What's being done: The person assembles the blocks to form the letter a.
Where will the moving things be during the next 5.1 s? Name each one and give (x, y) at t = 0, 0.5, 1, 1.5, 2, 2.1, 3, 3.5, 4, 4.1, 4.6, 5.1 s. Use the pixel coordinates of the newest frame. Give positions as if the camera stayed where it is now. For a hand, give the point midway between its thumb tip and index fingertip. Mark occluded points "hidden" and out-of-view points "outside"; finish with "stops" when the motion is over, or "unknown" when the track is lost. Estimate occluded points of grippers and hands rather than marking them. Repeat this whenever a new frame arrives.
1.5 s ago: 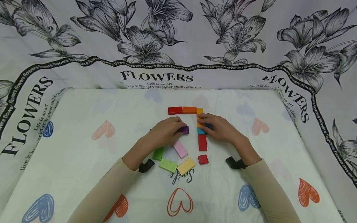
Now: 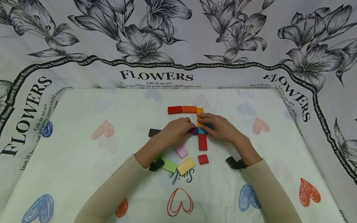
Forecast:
dark gray rectangular block: (155, 133) (155, 133) (155, 133) (155, 133) (156, 133) (156, 133) (159, 134) (160, 133) (162, 132) (163, 132) (171, 132) (176, 132)
left hand: (190, 133) (190, 133) (190, 132) (188, 130) (173, 129) (171, 129) (157, 135) (157, 135) (160, 133) (162, 133) (169, 133) (173, 133)

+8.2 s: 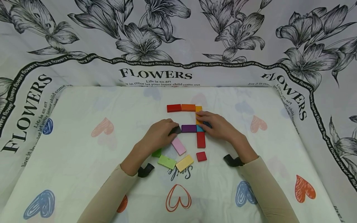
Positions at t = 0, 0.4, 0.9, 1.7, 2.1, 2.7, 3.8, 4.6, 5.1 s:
green rectangular block: (157, 152) (157, 152) (157, 152) (157, 152) hidden hidden (157, 149) (158, 144) (163, 145)

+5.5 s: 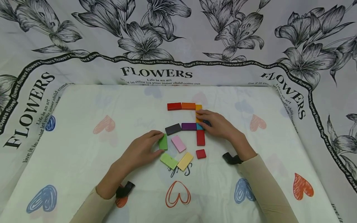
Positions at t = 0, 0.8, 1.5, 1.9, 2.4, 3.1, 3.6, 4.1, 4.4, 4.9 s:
left hand: (159, 144) (159, 143) (160, 143) (160, 143) (160, 143) (161, 142) (163, 141) (171, 144) (177, 145) (178, 149)

